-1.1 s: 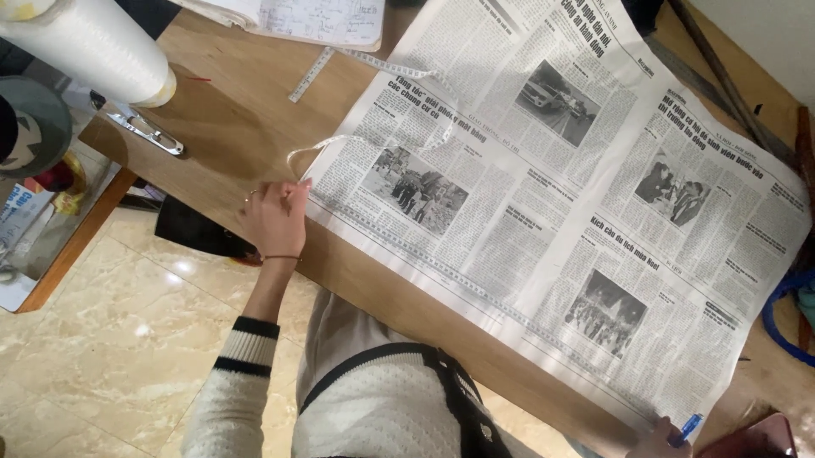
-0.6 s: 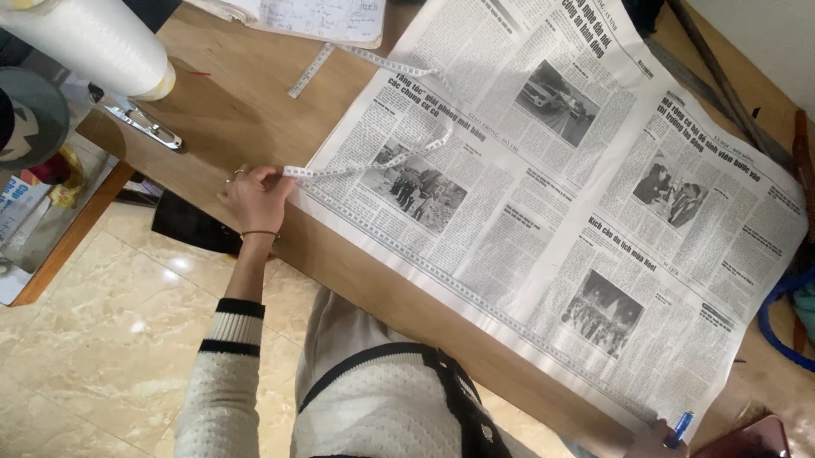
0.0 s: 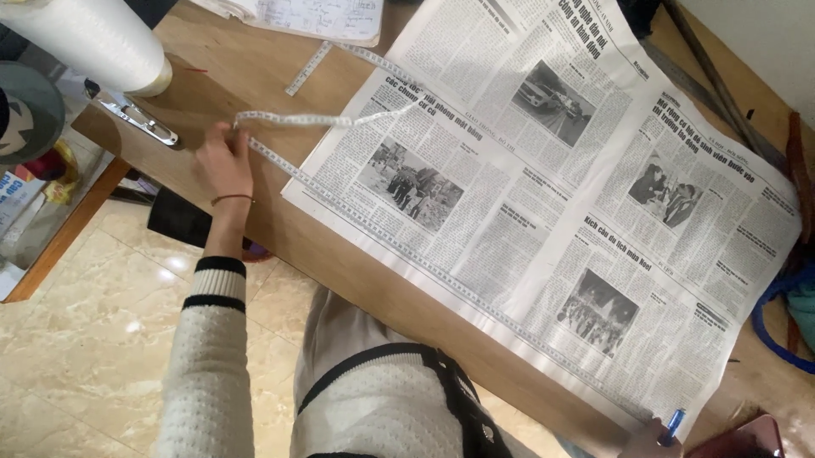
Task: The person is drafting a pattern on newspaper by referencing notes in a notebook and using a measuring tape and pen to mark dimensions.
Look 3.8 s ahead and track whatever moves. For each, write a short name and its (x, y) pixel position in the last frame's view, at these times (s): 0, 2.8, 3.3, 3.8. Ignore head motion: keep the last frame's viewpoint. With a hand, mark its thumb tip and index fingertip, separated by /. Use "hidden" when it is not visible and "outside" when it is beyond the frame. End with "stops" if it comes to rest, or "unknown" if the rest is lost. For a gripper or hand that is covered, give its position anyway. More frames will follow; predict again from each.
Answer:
white measuring tape: (407, 253) (405, 257) (409, 259) (424, 261)
blue pen: (672, 424) (670, 431) (684, 449) (698, 453)
left hand: (247, 129)/(231, 132) (289, 189)/(272, 187) (277, 178)/(263, 181) (288, 187)/(285, 189)
right hand: (662, 417)/(669, 430) (663, 434)/(675, 440) (671, 439)/(672, 443) (677, 437)/(683, 447)

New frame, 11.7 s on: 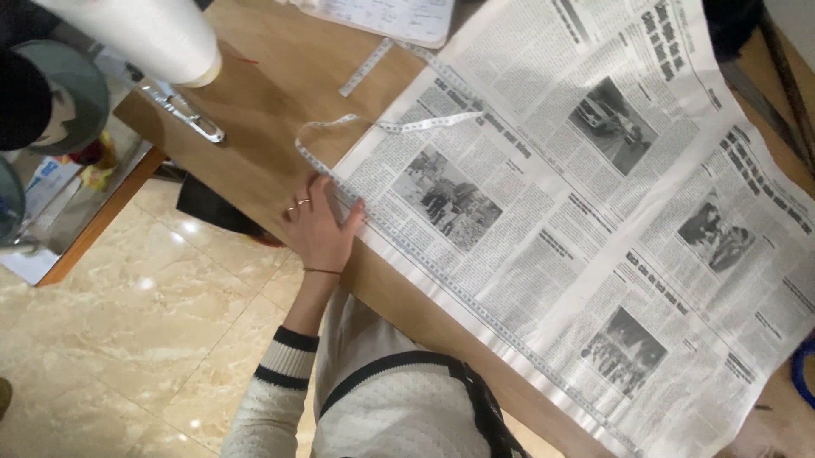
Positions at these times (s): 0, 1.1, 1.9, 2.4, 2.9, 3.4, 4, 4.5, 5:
white measuring tape: (439, 279) (450, 278) (506, 303) (479, 292) (482, 293) (479, 291) (483, 298) (463, 287) (458, 283)
left hand: (365, 204)/(327, 178) (597, 455)/(634, 452) (579, 432)/(611, 425) (568, 425)/(599, 417) (568, 426)/(601, 420) (568, 424)/(597, 417) (561, 423)/(593, 413) (499, 364)/(517, 345) (482, 349)/(500, 332)
right hand: (649, 436)/(657, 431) outside outside (613, 440)/(616, 442) (615, 434)/(617, 439) (606, 434)/(609, 438) (638, 452)/(634, 446) (645, 456)/(637, 449) (646, 457)/(642, 450)

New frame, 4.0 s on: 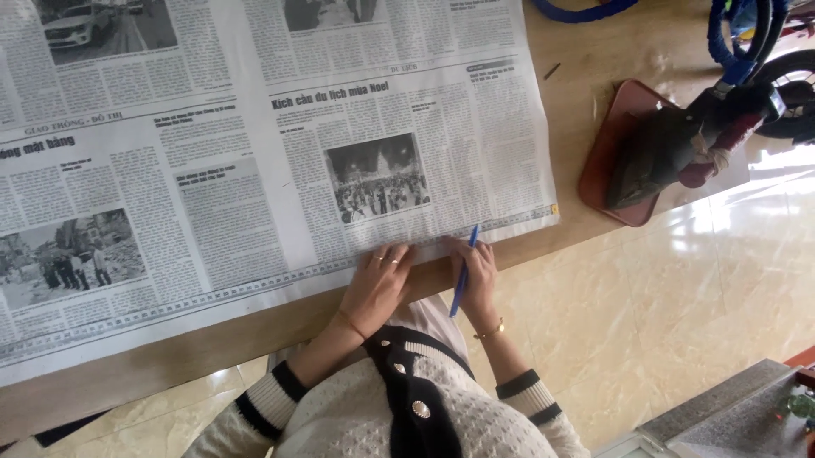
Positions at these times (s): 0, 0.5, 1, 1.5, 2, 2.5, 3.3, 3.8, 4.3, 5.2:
blue pen: (463, 272) (470, 272) (467, 269) (457, 269) (452, 269) (457, 269) (457, 268) (554, 254) (564, 233) (574, 213)
left hand: (406, 284)/(415, 252) (299, 311)/(291, 284) (268, 320)/(259, 295) (267, 319)/(260, 292) (269, 321)/(264, 291) (269, 323)/(265, 292) (269, 325)/(265, 291) (259, 312)/(259, 292) (259, 295)/(255, 282) (255, 290)/(250, 287)
right hand: (454, 249)/(449, 248) (461, 246)/(455, 247) (460, 247)/(455, 244) (449, 246)/(446, 245) (447, 248)/(441, 246) (452, 247)/(447, 244) (449, 245)/(446, 243) (556, 237)/(562, 229) (555, 211)/(560, 218) (568, 197)/(573, 198)

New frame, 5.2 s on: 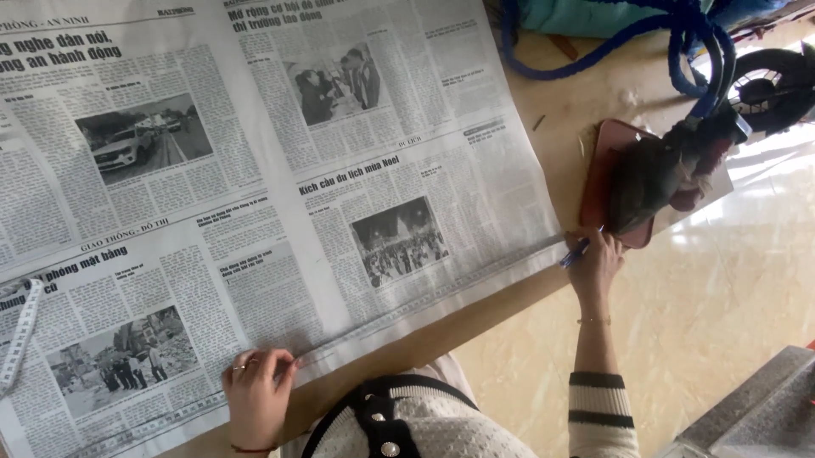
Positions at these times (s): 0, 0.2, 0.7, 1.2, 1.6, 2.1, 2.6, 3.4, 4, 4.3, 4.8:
white measuring tape: (216, 401) (208, 328) (179, 213) (192, 202) (192, 201) (169, 225) (152, 231) (156, 229) (145, 226) (149, 226) (151, 229)
blue pen: (578, 249) (562, 208) (525, 128) (493, 142) stops
left hand: (293, 367)/(288, 366) (248, 310)/(245, 305) (225, 206)/(210, 206) (220, 201)/(207, 205) (223, 199)/(207, 207) (83, 261)/(78, 258) outside outside outside stops
right hand: (570, 235)/(574, 235) (564, 186)/(565, 182) (526, 120)/(526, 112) (483, 129)/(493, 124) (484, 125)/(497, 114) (509, 118)/(510, 123) (488, 150)/(481, 131) (493, 143)/(488, 136) (487, 154)/(481, 138) (490, 138)/(487, 134) (491, 158)/(481, 140)

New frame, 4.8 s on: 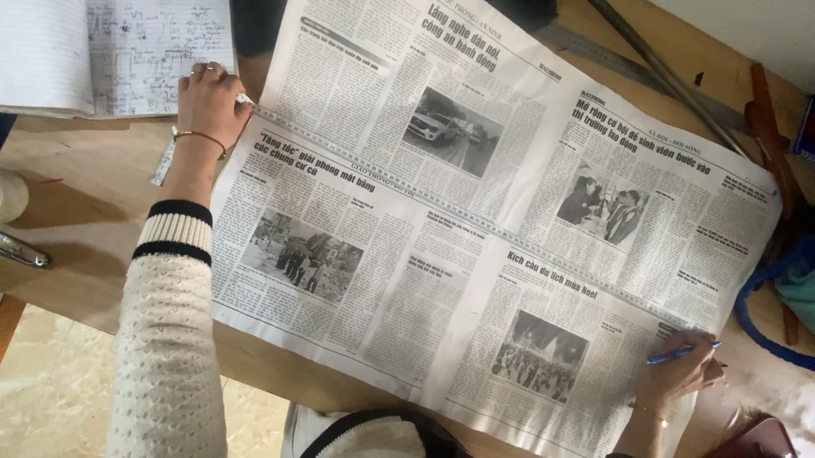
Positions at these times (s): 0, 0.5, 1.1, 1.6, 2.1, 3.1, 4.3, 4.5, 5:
white measuring tape: (395, 182) (413, 196) (423, 189) (450, 196) (428, 191) (425, 186) stops
blue pen: (680, 352) (680, 354) (679, 348) (686, 347) (740, 361) (720, 338) (648, 307) (649, 307) (652, 321)
left hand: (246, 103)/(237, 91) (246, 104)/(238, 80) (597, 325)/(630, 308) (627, 331)/(650, 308) (628, 331)/(647, 309) (566, 297)/(583, 269) (572, 296)/(586, 275) stops
right hand: (669, 360)/(676, 340) (690, 346)/(702, 336) (683, 333)/(687, 340) (685, 334)/(690, 340) (732, 336)/(716, 328) (707, 310)/(703, 316) (630, 285)/(630, 295) (630, 285)/(627, 295) (652, 297)/(641, 287)

